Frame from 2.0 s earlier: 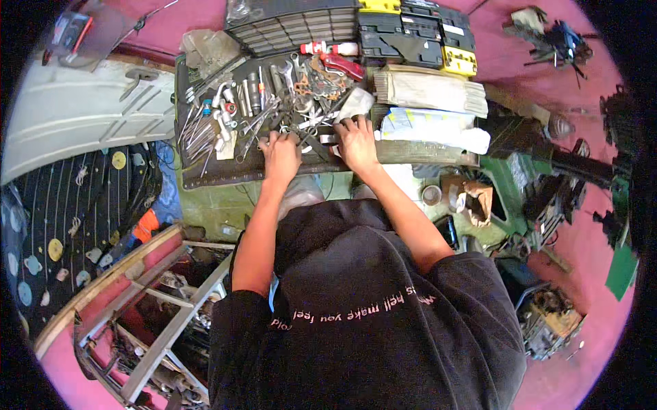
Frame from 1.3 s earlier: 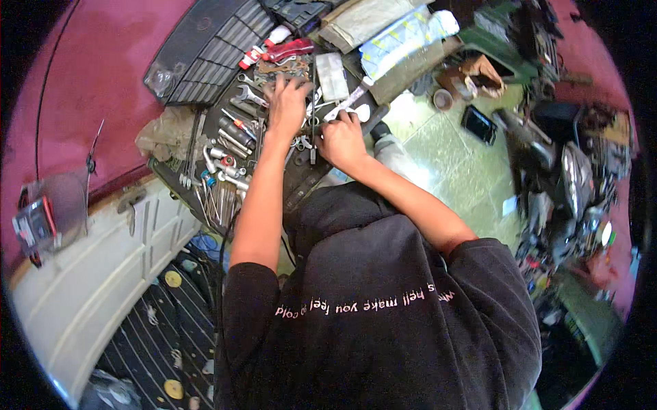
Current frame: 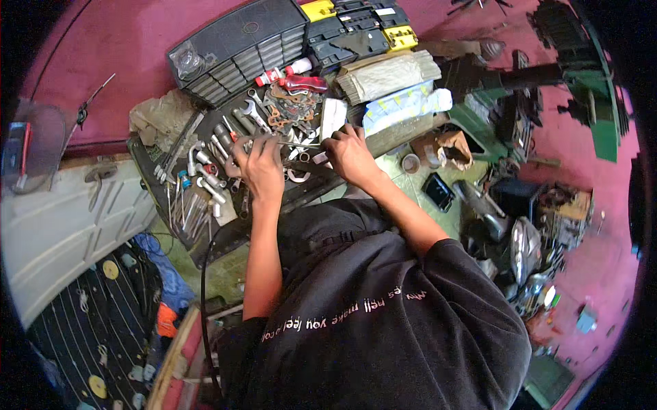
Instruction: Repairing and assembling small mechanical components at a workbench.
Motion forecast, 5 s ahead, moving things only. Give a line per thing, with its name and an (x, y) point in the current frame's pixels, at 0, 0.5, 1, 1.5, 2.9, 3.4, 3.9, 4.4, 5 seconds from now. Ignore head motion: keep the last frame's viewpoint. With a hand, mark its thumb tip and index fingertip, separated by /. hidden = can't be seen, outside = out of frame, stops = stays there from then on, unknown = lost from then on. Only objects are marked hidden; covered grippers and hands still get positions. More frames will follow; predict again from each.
blue and yellow patterned plastic sleeve: (406, 108) (406, 108) (415, 104) (415, 106) (426, 102) (416, 105) (413, 110) (415, 111) (409, 112)
long T-handle socket wrench: (301, 145) (380, 132) (434, 105) (447, 101) (441, 100) (430, 107) (429, 106) (435, 108) (426, 105)
left hand: (279, 146)/(278, 137) (360, 139)/(359, 131) (407, 105)/(406, 99) (409, 93)/(408, 88) (420, 107)/(420, 102) (430, 124)/(431, 117) (411, 122)/(415, 109) stops
right hand: (331, 156)/(329, 147) (411, 132)/(406, 130) (470, 117)/(465, 109) (481, 111)/(477, 105) (463, 103)/(458, 96) (443, 109)/(435, 104) (437, 111)/(432, 105) (443, 112)/(437, 103) (436, 111)/(428, 105)

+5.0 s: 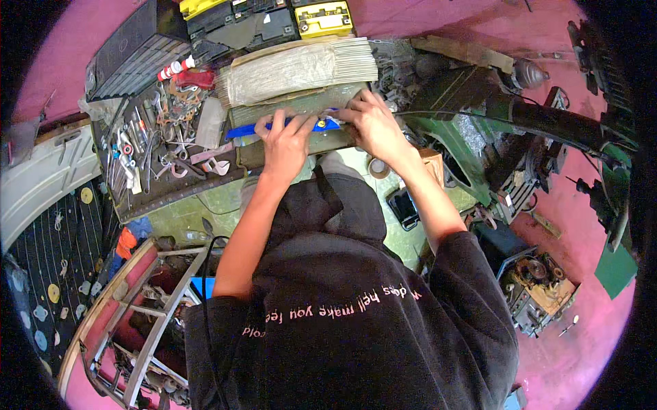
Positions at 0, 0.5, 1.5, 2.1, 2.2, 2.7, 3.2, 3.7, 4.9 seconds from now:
blue and yellow patterned plastic sleeve: (294, 124) (296, 124) (316, 124) (322, 125) (322, 126) (315, 124) (308, 109) (310, 109) (314, 110)
left hand: (304, 133)/(312, 118) (304, 129)/(313, 116) (314, 119)/(311, 112) (316, 128)/(323, 117) (318, 128)/(324, 118) (286, 129)/(284, 116) (255, 113)/(253, 104) (241, 122)/(236, 114) (141, 175)/(138, 173)
right hand: (349, 126)/(339, 116) (362, 121)/(353, 110) (366, 119)/(358, 105) (361, 112)/(356, 98) (361, 115)/(356, 101) (377, 117)/(374, 99) (373, 101)/(368, 88) (378, 101)/(382, 84) (193, 132)/(188, 125)

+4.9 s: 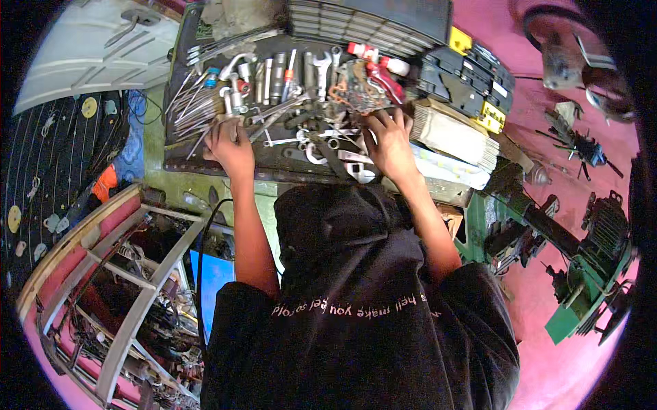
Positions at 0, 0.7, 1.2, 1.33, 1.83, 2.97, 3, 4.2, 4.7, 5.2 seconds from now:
long T-handle socket wrench: (234, 49) (221, 54) (227, 56) (225, 58) (226, 95) (243, 77) (244, 77) (359, 155) (450, 189) (472, 191)
left hand: (239, 126)/(235, 121) (194, 74)/(189, 65) (201, 73)/(199, 64) (200, 77)/(198, 69) (230, 132)/(223, 129) (209, 69)/(214, 61) (209, 66)/(216, 58) (304, 157)/(300, 149) (408, 163)/(411, 151) (445, 159)/(452, 150)
right hand: (368, 131)/(367, 121) (255, 45)/(254, 39) (261, 47)/(259, 36) (262, 46)/(260, 36) (241, 62)/(237, 54) (293, 114)/(289, 99) (293, 114)/(291, 100) (410, 160)/(412, 156) (473, 211)/(478, 205) (483, 225)/(488, 222)

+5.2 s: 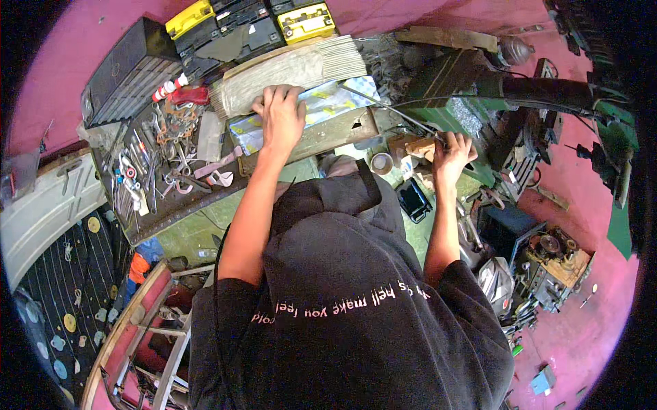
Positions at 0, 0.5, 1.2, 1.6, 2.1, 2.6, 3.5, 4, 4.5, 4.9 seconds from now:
blue and yellow patterned plastic sleeve: (310, 111) (309, 110) (307, 120) (302, 120) (302, 119) (304, 121) (278, 119) stops
long T-handle socket wrench: (390, 110) (376, 107) (353, 107) (336, 103) hidden hidden hidden hidden hidden hidden
left hand: (302, 105)/(300, 91) (305, 106)/(303, 94) (308, 127)/(308, 118) (307, 130)/(306, 125) (305, 129)/(305, 122) (302, 127)/(300, 120) (224, 157)/(221, 153) (155, 182)/(154, 180) (122, 179)/(118, 176) (118, 166)/(113, 160)
right hand: (437, 141)/(442, 134) (428, 126)/(430, 120) (368, 111)/(366, 102) (346, 112)/(341, 104) (341, 108)/(333, 103) (341, 107)/(333, 104) (315, 136)/(314, 129) (204, 163)/(201, 155) (151, 163)/(149, 158) (133, 128)/(136, 124)

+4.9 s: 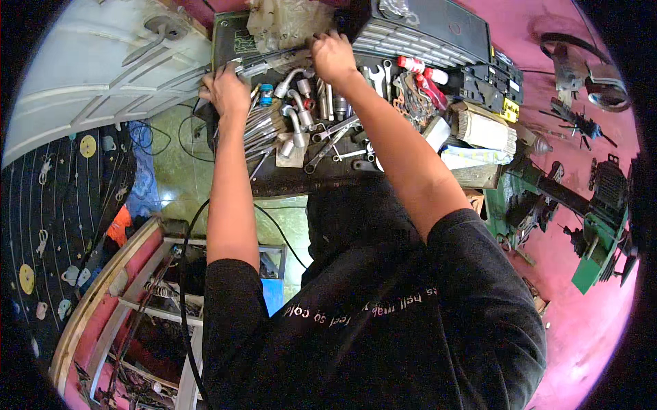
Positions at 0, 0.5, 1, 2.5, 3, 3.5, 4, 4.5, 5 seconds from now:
long T-handle socket wrench: (275, 57) (273, 64) (308, 103) (303, 91) (354, 131) (467, 159) (496, 169) (495, 171) (502, 169)
left hand: (238, 80)/(233, 68) (230, 82)/(229, 67) (311, 150)/(300, 139) (263, 65)/(268, 53) (292, 127)/(292, 119) (431, 154)/(434, 147) (472, 153)/(477, 143) (476, 149)/(476, 143) (478, 167)/(480, 163)
right hand: (315, 54)/(316, 51) (318, 52)/(316, 46) (314, 62)/(303, 56) (344, 136)/(345, 126) (407, 148)/(403, 136) (495, 170)/(495, 165) (517, 198)/(520, 192) (513, 195)/(515, 188) (510, 179)/(507, 171)

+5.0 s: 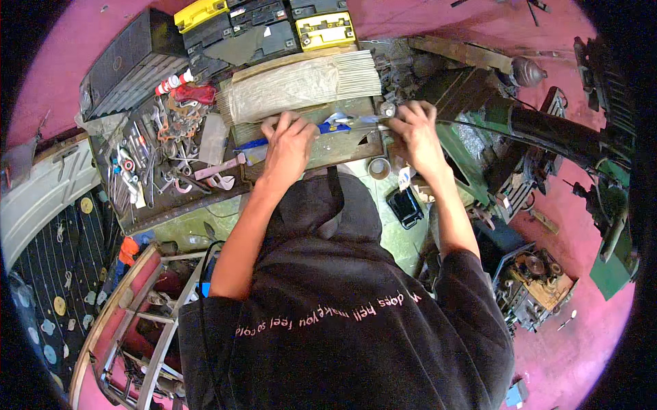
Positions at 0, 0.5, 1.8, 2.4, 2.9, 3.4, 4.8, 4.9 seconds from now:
blue and yellow patterned plastic sleeve: (316, 129) (319, 135) (315, 137) (312, 128) (341, 126) stops
long T-handle socket wrench: (122, 128) (122, 128) (122, 128) (122, 128) (122, 128) (122, 128) (127, 151) (132, 158)
left hand: (310, 138)/(312, 131) (312, 144)/(315, 138) (311, 140)/(313, 133) (290, 132)/(290, 125) (186, 159)/(183, 155) (130, 179)/(126, 176) (116, 174)/(112, 168) (120, 180)/(115, 174)
right hand: (396, 133)/(387, 123) (359, 133)/(356, 125) (354, 128)/(347, 125) (357, 125)/(355, 118) (255, 146)/(251, 138) (171, 156)/(167, 149) (143, 131)/(140, 126) (147, 134)/(146, 131)

